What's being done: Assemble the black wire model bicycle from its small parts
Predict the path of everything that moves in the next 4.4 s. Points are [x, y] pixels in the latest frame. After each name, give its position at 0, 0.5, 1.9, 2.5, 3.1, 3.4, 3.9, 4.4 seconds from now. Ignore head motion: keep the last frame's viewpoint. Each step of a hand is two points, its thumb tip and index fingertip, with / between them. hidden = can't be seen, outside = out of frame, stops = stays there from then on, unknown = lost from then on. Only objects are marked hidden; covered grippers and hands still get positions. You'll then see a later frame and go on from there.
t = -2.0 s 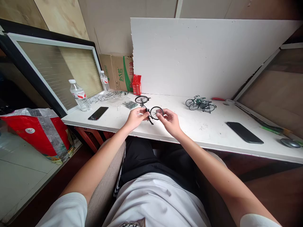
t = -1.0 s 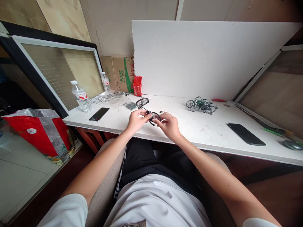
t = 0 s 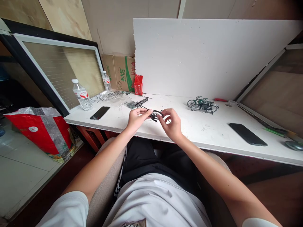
black model bicycle frame with front wheel: [144, 108] [147, 111] [147, 112] [147, 112] [148, 112] [148, 113] [149, 112] [151, 112]

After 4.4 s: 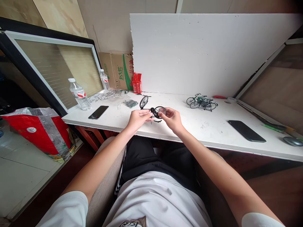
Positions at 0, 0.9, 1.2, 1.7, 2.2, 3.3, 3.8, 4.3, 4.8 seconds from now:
black model bicycle frame with front wheel: [150, 110] [148, 116] [151, 121] [152, 121] [152, 121] [152, 121] [151, 120] [145, 111] [147, 114]
black spoked model wheel: [160, 112] [159, 116] [160, 116] [161, 118] [161, 118] [158, 117] [156, 115] [149, 107] [150, 109]
left hand: [156, 112]/[151, 111] [156, 120]/[158, 117] [155, 120]/[158, 118] [155, 121]/[158, 118] [157, 120]/[159, 117] [155, 119]/[156, 116] [155, 119]/[154, 113] [148, 111]/[146, 107] [149, 112]/[148, 109]
right hand: [157, 112]/[158, 112] [157, 114]/[156, 112] [158, 114]/[156, 106] [159, 114]/[156, 110] [159, 113]/[157, 112] [159, 111]/[158, 109] [160, 110]/[158, 109] [169, 114]/[166, 112] [162, 116]/[158, 115]

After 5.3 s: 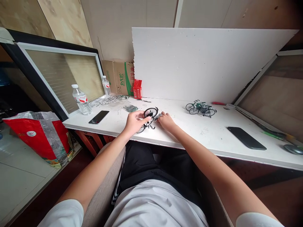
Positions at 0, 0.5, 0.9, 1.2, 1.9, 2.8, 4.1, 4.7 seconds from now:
black model bicycle frame with front wheel: [149, 120] [156, 115] [159, 115] [160, 116] [164, 122] [161, 122] [163, 124] [159, 122]
black spoked model wheel: [151, 113] [158, 106] [158, 105] [159, 107] [162, 111] [161, 113] [162, 114] [159, 113]
tiny metal axle pin: [158, 119] [163, 121] [171, 116] [174, 114] [167, 114] stops
left hand: [152, 117]/[149, 114] [159, 111]/[156, 109] [160, 109]/[156, 107] [162, 112]/[157, 109] [167, 116]/[160, 109] [164, 119]/[161, 112] [165, 120]/[161, 113] [161, 118]/[158, 110]
right hand: [159, 120]/[158, 122] [164, 121]/[163, 120] [170, 114]/[174, 115] [175, 110]/[176, 112] [168, 113]/[167, 115] [167, 114]/[170, 119] [168, 113]/[172, 124] [167, 113]/[167, 116]

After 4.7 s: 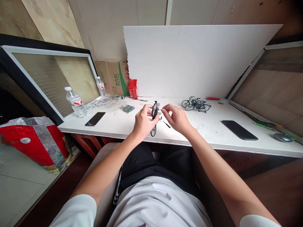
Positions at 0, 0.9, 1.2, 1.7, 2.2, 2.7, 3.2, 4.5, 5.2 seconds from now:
black model bicycle frame with front wheel: [155, 119] [157, 119] [157, 118] [157, 119] [158, 119] [164, 119] [163, 119] [164, 120] [166, 122]
black spoked model wheel: [155, 110] [157, 111] [156, 110] [157, 111] [158, 111] [160, 111] [160, 111] [161, 113] [162, 114]
left hand: [157, 115]/[154, 108] [158, 116]/[156, 109] [158, 116]/[155, 108] [158, 116]/[156, 109] [158, 117]/[157, 109] [166, 121]/[158, 102] [165, 121]/[157, 108] [165, 119]/[162, 102] [166, 121]/[162, 104]
right hand: [162, 110]/[163, 113] [163, 110]/[167, 117] [163, 110]/[164, 115] [164, 109]/[165, 116] [162, 110]/[162, 115] [164, 107]/[162, 110] stops

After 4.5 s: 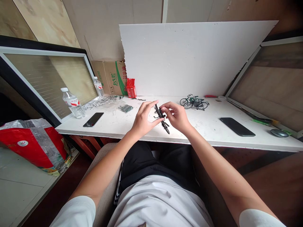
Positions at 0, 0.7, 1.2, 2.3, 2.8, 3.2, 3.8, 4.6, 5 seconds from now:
right hand: [163, 107]/[161, 110] [163, 107]/[161, 110] [167, 109]/[163, 112] [165, 110]/[164, 114] [164, 105]/[165, 99] [164, 105]/[165, 104] [163, 105]/[164, 103] [166, 104]/[165, 107] [166, 104]/[167, 108]

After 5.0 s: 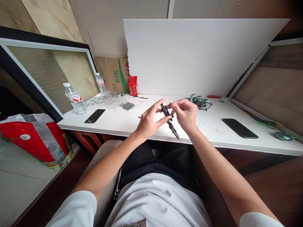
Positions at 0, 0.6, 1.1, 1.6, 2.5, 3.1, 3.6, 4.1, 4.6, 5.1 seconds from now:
black spoked model wheel: [165, 111] [160, 107] [160, 107] [160, 106] [162, 108] [163, 109] [164, 108] [163, 108] [165, 110] [164, 110]
left hand: [171, 117]/[165, 100] [167, 113]/[159, 95] [164, 114]/[160, 94] [164, 114]/[157, 97] [166, 115]/[159, 96] [167, 116]/[160, 96] [169, 117]/[161, 97] [168, 116]/[158, 95] [169, 118]/[162, 98] [168, 118]/[161, 98]
right hand: [171, 102]/[171, 106] [163, 108]/[164, 97] [163, 108]/[165, 96] [163, 108]/[166, 96] [167, 103]/[166, 98] [168, 103]/[168, 99] [167, 103]/[170, 100] [168, 102]/[168, 99] [168, 103]/[171, 103] [171, 102]/[170, 103]

